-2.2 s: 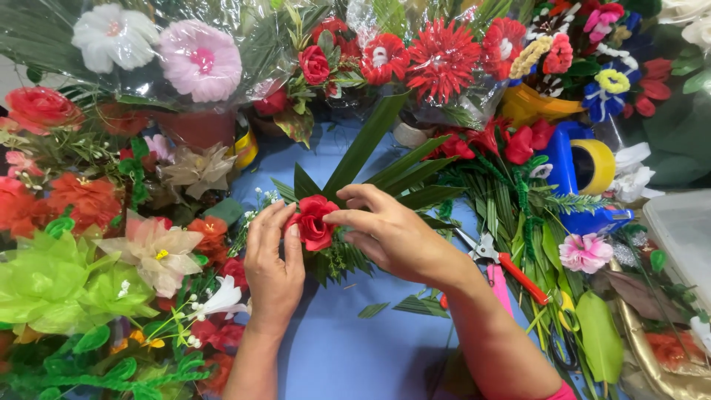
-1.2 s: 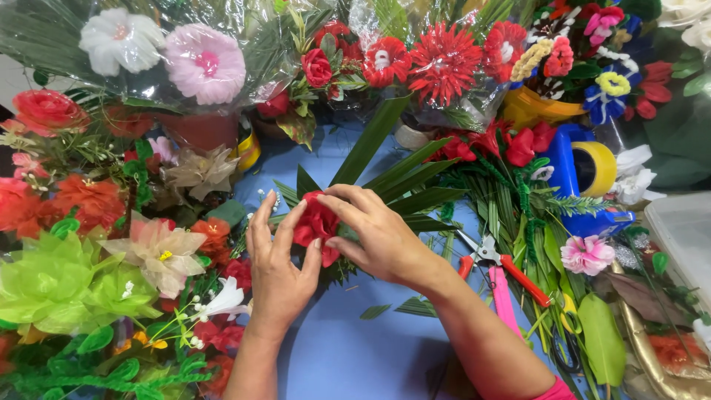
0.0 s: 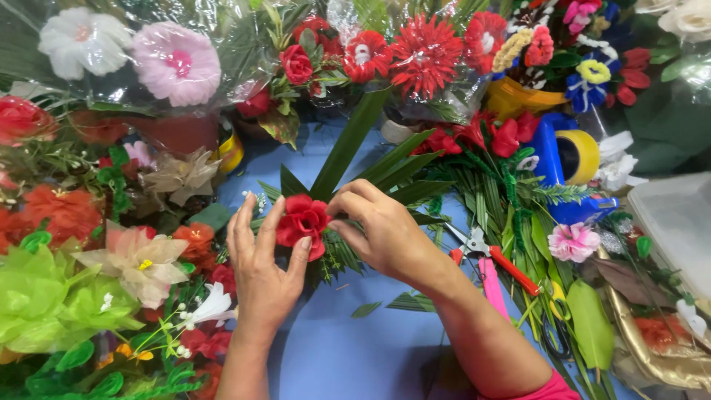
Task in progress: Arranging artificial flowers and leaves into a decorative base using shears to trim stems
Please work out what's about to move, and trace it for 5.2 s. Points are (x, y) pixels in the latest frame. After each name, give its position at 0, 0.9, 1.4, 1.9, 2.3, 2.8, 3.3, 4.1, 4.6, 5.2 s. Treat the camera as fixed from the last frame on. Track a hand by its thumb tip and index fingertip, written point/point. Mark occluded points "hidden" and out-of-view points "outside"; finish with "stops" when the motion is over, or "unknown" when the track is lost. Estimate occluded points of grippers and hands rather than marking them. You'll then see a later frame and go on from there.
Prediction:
red rosebud with green stem: (442, 142) (442, 142) (442, 142) (448, 138) (474, 144) (522, 147) (455, 177) (434, 213) stops
left hand: (307, 238)/(281, 198) (316, 262)/(295, 232) (321, 319)/(321, 311) (323, 309)/(320, 296) (319, 304)/(313, 290) (332, 313)/(315, 279) (339, 319)/(320, 279) (312, 302)/(308, 293) (333, 285)/(319, 260) (313, 241)/(321, 220)
right hand: (331, 224)/(332, 216) (479, 219)/(487, 225) (511, 197)/(534, 167) (487, 170)/(494, 165) (518, 182)/(517, 178) (531, 199)/(524, 195) (493, 225)/(492, 217) (483, 223)/(480, 220) (478, 226)/(475, 222) (476, 228)/(475, 223)

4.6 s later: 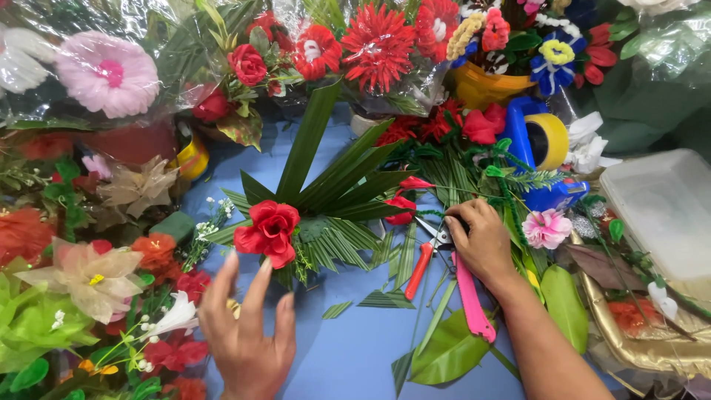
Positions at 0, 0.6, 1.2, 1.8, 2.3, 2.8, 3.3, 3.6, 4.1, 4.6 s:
red rosebud with green stem: (400, 210) (400, 210) (400, 211) (399, 208) (404, 215) (475, 160) (427, 203) stops
red rosebud with green stem: (480, 127) (480, 127) (480, 127) (480, 127) (480, 127) (480, 127) (480, 127) (482, 128) (480, 182) (427, 245)
left hand: (285, 292)/(267, 267) (265, 247)/(270, 226) (263, 244)/(265, 239) (272, 241)/(263, 216) (271, 244)/(248, 214) (296, 276)/(278, 255) (403, 313)/(405, 296) (415, 291)/(417, 282) (425, 303)/(432, 284) (408, 293)/(412, 289)
right hand: (448, 219)/(446, 215) (447, 221)/(446, 216) (445, 219)/(446, 214) (444, 221)/(445, 215) (451, 222)/(452, 218) (488, 205)/(489, 203) (493, 192)/(493, 171) (503, 163)/(509, 140) (463, 209)/(467, 198) (405, 274)/(416, 269)

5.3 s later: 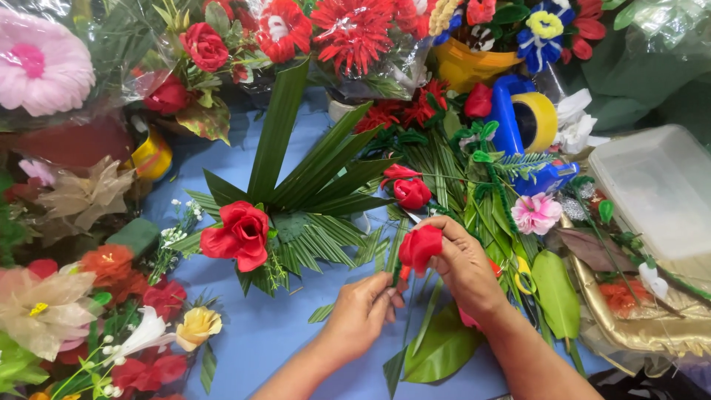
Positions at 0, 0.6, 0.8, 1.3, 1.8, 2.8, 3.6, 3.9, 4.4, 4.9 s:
red rosebud with green stem: (420, 247) (403, 269) (394, 272) (396, 273) (388, 282) (398, 275) (396, 267) (395, 264) (395, 265) (400, 268)
left hand: (391, 290)/(400, 295) (409, 301)/(388, 261) (392, 288)/(385, 260) (392, 295)/(388, 258) (381, 289)/(386, 268) (391, 301)/(385, 258) (386, 291)/(384, 258) (386, 289)/(383, 262) stops
right hand: (431, 236)/(419, 231) (407, 270)/(402, 247) (402, 274)/(393, 255) (407, 276)/(395, 250) (405, 284)/(388, 261) (409, 261)/(399, 252) (402, 271)/(400, 263) (401, 270)/(400, 267) (399, 280)/(393, 270) (405, 277)/(402, 269)

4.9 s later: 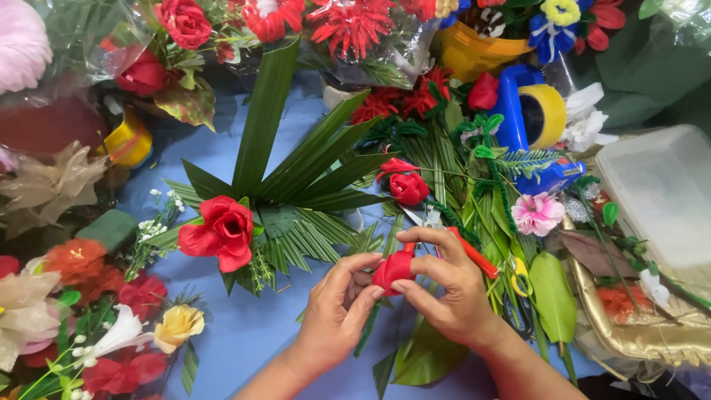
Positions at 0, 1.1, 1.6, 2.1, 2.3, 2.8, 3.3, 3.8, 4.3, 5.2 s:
red rosebud with green stem: (409, 188) (409, 188) (409, 188) (409, 188) (409, 188) (409, 188) (409, 188) (409, 188) (411, 191) (446, 174)
red rosebud with green stem: (393, 272) (391, 272) (389, 274) (390, 276) (390, 275) (400, 280) (407, 287) (400, 279) stops
left hand: (379, 289)/(378, 260) (380, 293)/(378, 270) (384, 296)/(381, 275) (378, 292)/(382, 273) (376, 289)/(379, 269) (377, 293)/(385, 268) (388, 308)/(402, 275) (376, 303)/(393, 270) (376, 302)/(391, 267) (378, 295)/(377, 286)
right hand: (399, 282)/(396, 273) (405, 277)/(392, 272) (391, 284)/(385, 279) (393, 287)/(382, 280) (399, 299)/(390, 274) (440, 244)/(436, 226) (432, 220)/(426, 207) (427, 221)/(424, 205) (443, 220)/(445, 208) (456, 216)/(454, 209)

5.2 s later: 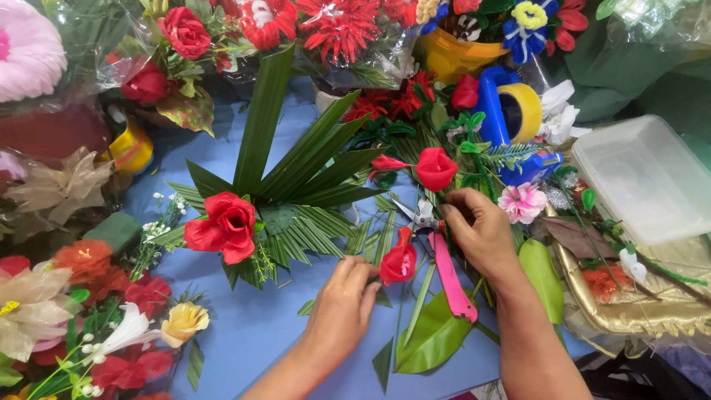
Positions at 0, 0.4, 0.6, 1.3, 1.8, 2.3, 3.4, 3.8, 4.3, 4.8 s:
red rosebud with green stem: (435, 169) (402, 189) stops
red rosebud with green stem: (398, 263) (404, 249) (414, 258) (441, 230) (421, 209) (315, 187) (299, 196) (302, 193) (298, 196) (300, 191)
left hand: (377, 285)/(375, 276) (380, 280)/(380, 276) (388, 287)/(387, 282) (388, 296)/(382, 271) (165, 247)/(124, 222) (147, 238)/(125, 216) (192, 227)/(175, 210) (198, 227)/(178, 223) (200, 227)/(190, 218) (206, 226)/(199, 216)
right hand: (447, 208)/(445, 202) (445, 225)/(437, 217) (423, 282)/(407, 242) (414, 249)/(417, 230) (398, 222)/(395, 206) (306, 198)/(299, 179) (294, 203)/(286, 189) (296, 200)/(285, 183) (306, 207)/(280, 182) (310, 203)/(285, 170)

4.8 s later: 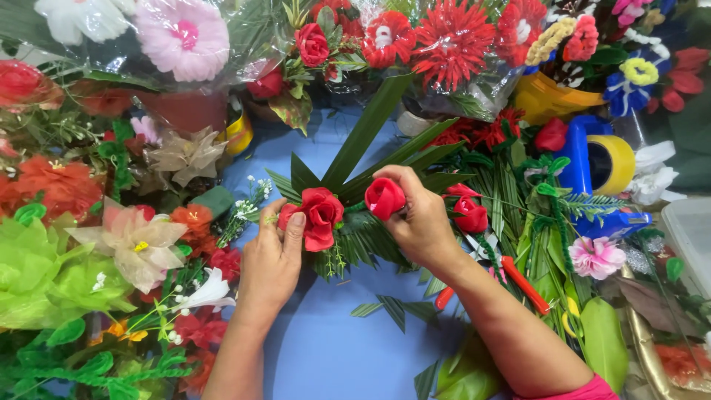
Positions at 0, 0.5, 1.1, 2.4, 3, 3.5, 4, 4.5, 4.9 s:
red rosebud with green stem: (384, 199) (375, 198) (504, 176) (489, 192) stops
yellow rose: (252, 298) (252, 298) (252, 298) (252, 298) (252, 298) (252, 298) (253, 298) (286, 311) (375, 321)
left hand: (298, 214)/(288, 204) (301, 215)/(290, 205) (305, 220)/(291, 206) (518, 395)/(522, 351) (510, 330)/(526, 334) (385, 372)/(377, 344) (245, 331)/(236, 327) (304, 328)/(306, 316) (378, 331)/(380, 317)
right hand: (388, 212)/(376, 178) (385, 212)/(369, 182) (522, 196)/(508, 167) unknown

